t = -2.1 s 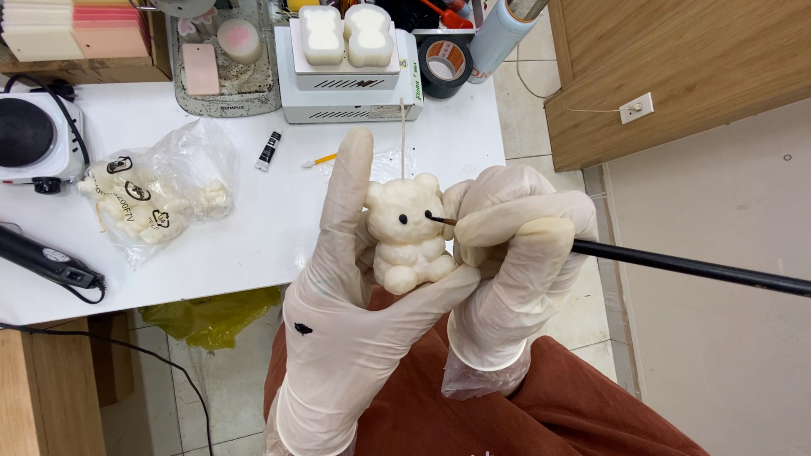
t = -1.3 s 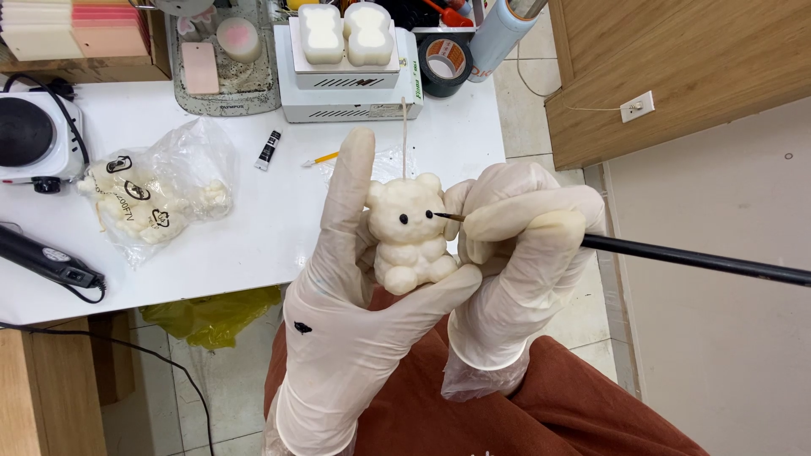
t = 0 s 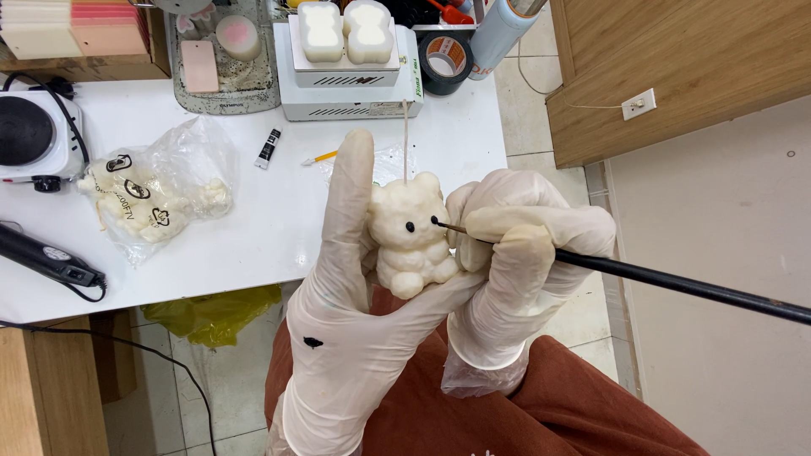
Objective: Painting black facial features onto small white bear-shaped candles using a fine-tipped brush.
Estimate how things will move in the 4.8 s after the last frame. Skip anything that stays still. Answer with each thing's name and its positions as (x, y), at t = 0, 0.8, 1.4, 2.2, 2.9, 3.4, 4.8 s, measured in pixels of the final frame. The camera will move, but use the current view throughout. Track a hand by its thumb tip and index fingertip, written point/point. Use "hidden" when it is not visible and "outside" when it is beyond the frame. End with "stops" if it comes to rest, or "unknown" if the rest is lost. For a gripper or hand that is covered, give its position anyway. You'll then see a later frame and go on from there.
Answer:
black fine-tipped paintbrush: (623, 270) (623, 266) (624, 260) (615, 288) stops
left hand: (476, 282)/(349, 148) (478, 285)/(348, 146) (477, 287)/(349, 150) (466, 277)/(331, 156) (468, 275)/(329, 156) (467, 272)/(333, 150) (468, 275)/(333, 150)
right hand: (533, 246)/(503, 229) (540, 241)/(508, 225) (548, 240)/(513, 224) (522, 254)/(496, 223) (512, 250)/(492, 220) stops

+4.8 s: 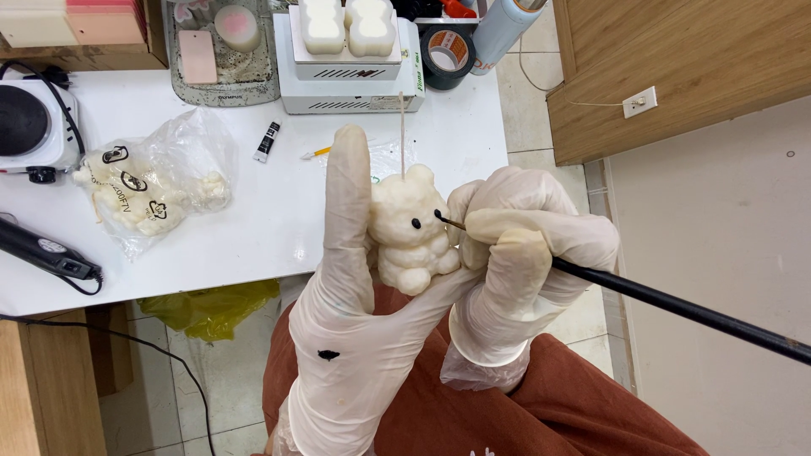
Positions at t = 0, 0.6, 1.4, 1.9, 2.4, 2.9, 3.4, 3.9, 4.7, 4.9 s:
white bear-shaped candle: (412, 231) (413, 230) (412, 231) (422, 219) (411, 200) (405, 176) (400, 187) (424, 211) (431, 216) (430, 215)
black fine-tipped paintbrush: (626, 286) (628, 285) (627, 282) (670, 267) (544, 146) (550, 150) (705, 220) (678, 262) (670, 267) (664, 261)
left hand: (474, 274)/(340, 144) (474, 271)/(340, 143) (474, 271)/(336, 150) (481, 275)/(365, 118) (463, 243)/(332, 107) (436, 222)/(368, 106) (453, 224)/(378, 120) (471, 257)/(413, 142) (481, 251)/(422, 152) (474, 247)/(421, 153)
right hand: (526, 250)/(502, 222) (532, 248)/(504, 221) (531, 247)/(495, 229) (602, 226)/(559, 211) (487, 97)/(442, 92) (520, 108)/(483, 90) (631, 158)/(604, 177) (562, 225)/(557, 219) (550, 248)/(517, 230) (551, 244)/(521, 226)

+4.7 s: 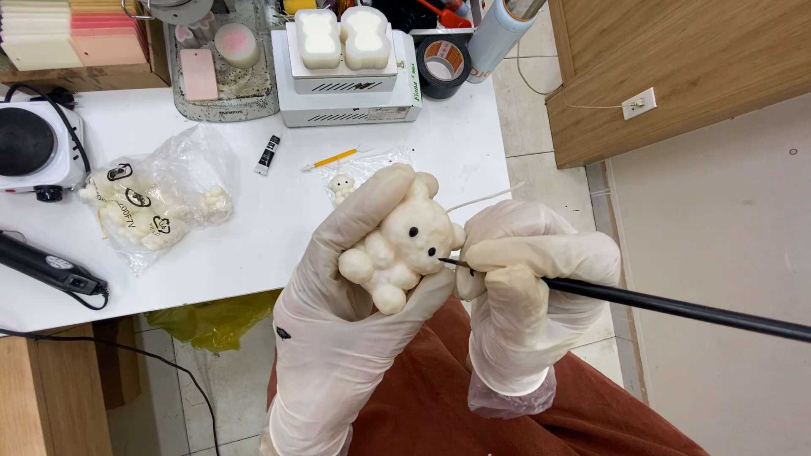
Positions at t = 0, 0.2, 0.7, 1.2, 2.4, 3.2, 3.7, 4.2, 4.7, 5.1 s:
white bear-shaped candle: (402, 244) (401, 243) (400, 242) (372, 227) (264, 227) (301, 227) (380, 213) (393, 216) (384, 211) (382, 219)
black fine-tipped paintbrush: (626, 298) (620, 292) (619, 271) (564, 188) (613, 200) (617, 200) (614, 196) (622, 204) (617, 203) (615, 216)
left hand: (451, 278)/(392, 181) (445, 275)/(392, 181) (446, 273)/(390, 179) (422, 255)/(363, 166) (282, 255)/(275, 173) (318, 228)/(293, 210) (396, 219)/(376, 191) (401, 222)/(379, 197) (394, 235)/(370, 200) (392, 238)/(366, 199)
right hand: (508, 280)/(484, 258) (508, 277)/(488, 254) (516, 252)/(497, 242) (530, 184)/(499, 216) (632, 160)/(627, 88) (631, 159)/(628, 110) (630, 155)/(623, 111) (639, 167)/(635, 118) (628, 162)/(624, 114) (610, 157)/(619, 107)

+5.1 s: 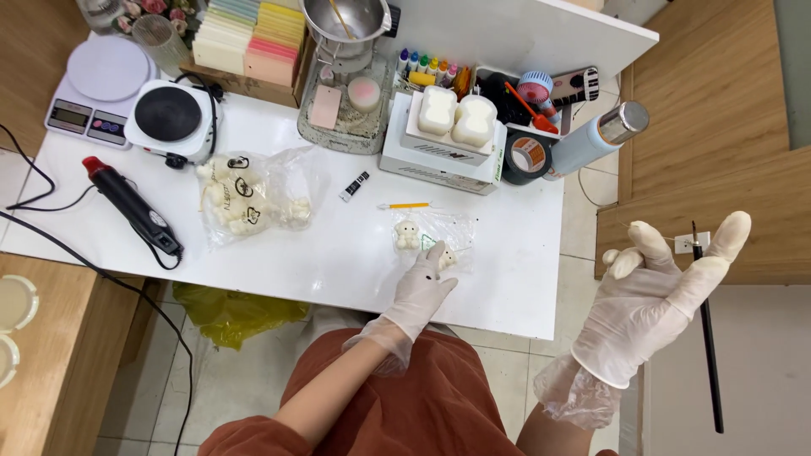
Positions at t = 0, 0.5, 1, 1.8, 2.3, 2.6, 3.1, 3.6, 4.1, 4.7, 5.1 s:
black fine-tipped paintbrush: (707, 327) (614, 351) (499, 344) (555, 303) (592, 272) (615, 279) (571, 235) (579, 234) (696, 297) (651, 232) (599, 174)
left hand: (455, 282)/(441, 241) (427, 261)/(416, 221) (429, 294)/(435, 257) (534, 347)/(519, 359) (606, 307)/(601, 321) (625, 310)/(618, 320) (582, 260)/(582, 273) (590, 262)/(586, 275) (709, 319)/(705, 334) (673, 250)/(663, 271) (610, 188)/(608, 203)
right hand: (716, 272)/(727, 231) (603, 324)/(648, 255) (482, 293)/(477, 288) (535, 262)/(540, 249) (801, 387)/outside (775, 361)/outside (702, 286)/(716, 267) (681, 272)/(681, 255) outside (742, 311)/(730, 301) (658, 260)/(655, 256)

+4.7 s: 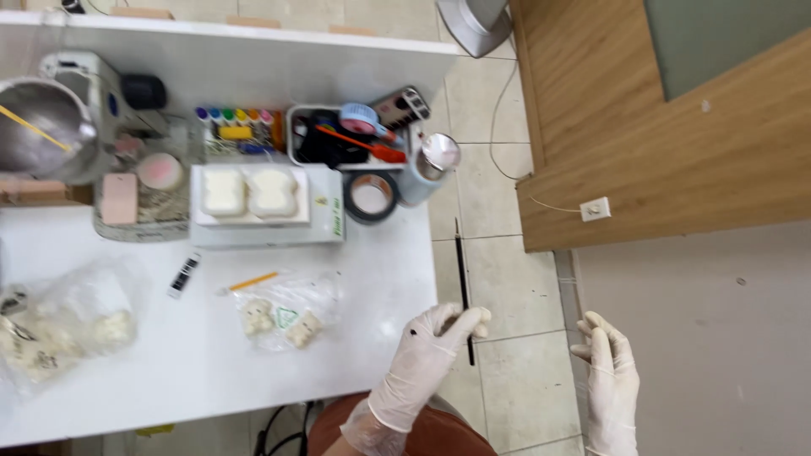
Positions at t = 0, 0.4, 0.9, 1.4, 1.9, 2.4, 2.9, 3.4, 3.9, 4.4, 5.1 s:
black fine-tipped paintbrush: (464, 291) (410, 226) (382, 194) (332, 223) (440, 351) (533, 403) (405, 434) (244, 349) (50, 361) outside outside
left hand: (483, 313)/(482, 334) (416, 246)/(421, 260) (376, 220)/(383, 235) (346, 267)/(362, 263) (474, 389)/(486, 380) (568, 439)/(570, 419) (438, 450)/(447, 427) (277, 377)/(296, 366) (78, 378)/(118, 375) outside outside
right hand: (598, 333)/(591, 319) (513, 290)/(516, 281) (499, 284)/(501, 274) (481, 258)/(487, 253) (520, 327)/(510, 307) (568, 368)/(547, 344) (582, 354)/(560, 331) (431, 298)/(415, 278) (308, 254)/(296, 228) (141, 263)/(128, 240) outside

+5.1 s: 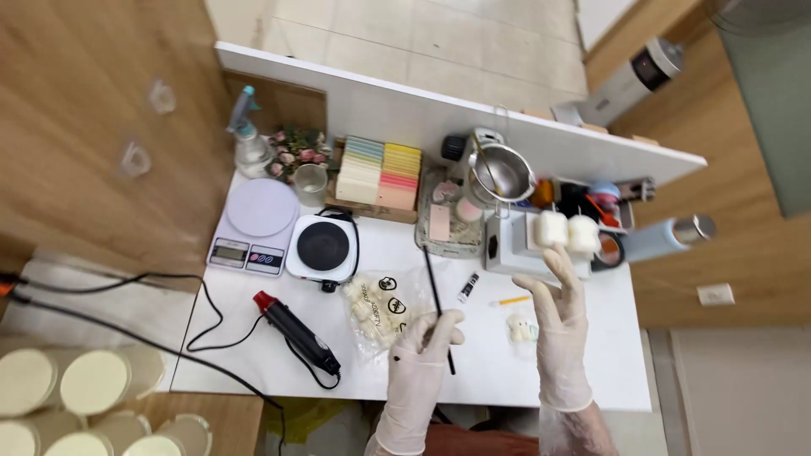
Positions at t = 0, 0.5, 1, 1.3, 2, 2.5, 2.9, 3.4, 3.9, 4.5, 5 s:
black fine-tipped paintbrush: (437, 301) (460, 293) (471, 296) (462, 294) (496, 265) (538, 268) (520, 315) (476, 423) outside outside (483, 416)
left hand: (452, 323)/(460, 322) (468, 313)/(476, 317) (480, 321)/(487, 324) (473, 320)/(478, 325) (508, 288)/(512, 293) (549, 293)/(558, 291) (534, 349)/(536, 340) (498, 447)/(500, 424) outside outside outside
right hand: (535, 287)/(547, 255) (616, 335)/(642, 311) (634, 341)/(664, 320) (635, 331)/(663, 310) (582, 279)/(610, 243) (720, 336)/(738, 260) outside/(777, 407) outside/(725, 439) outside outside outside

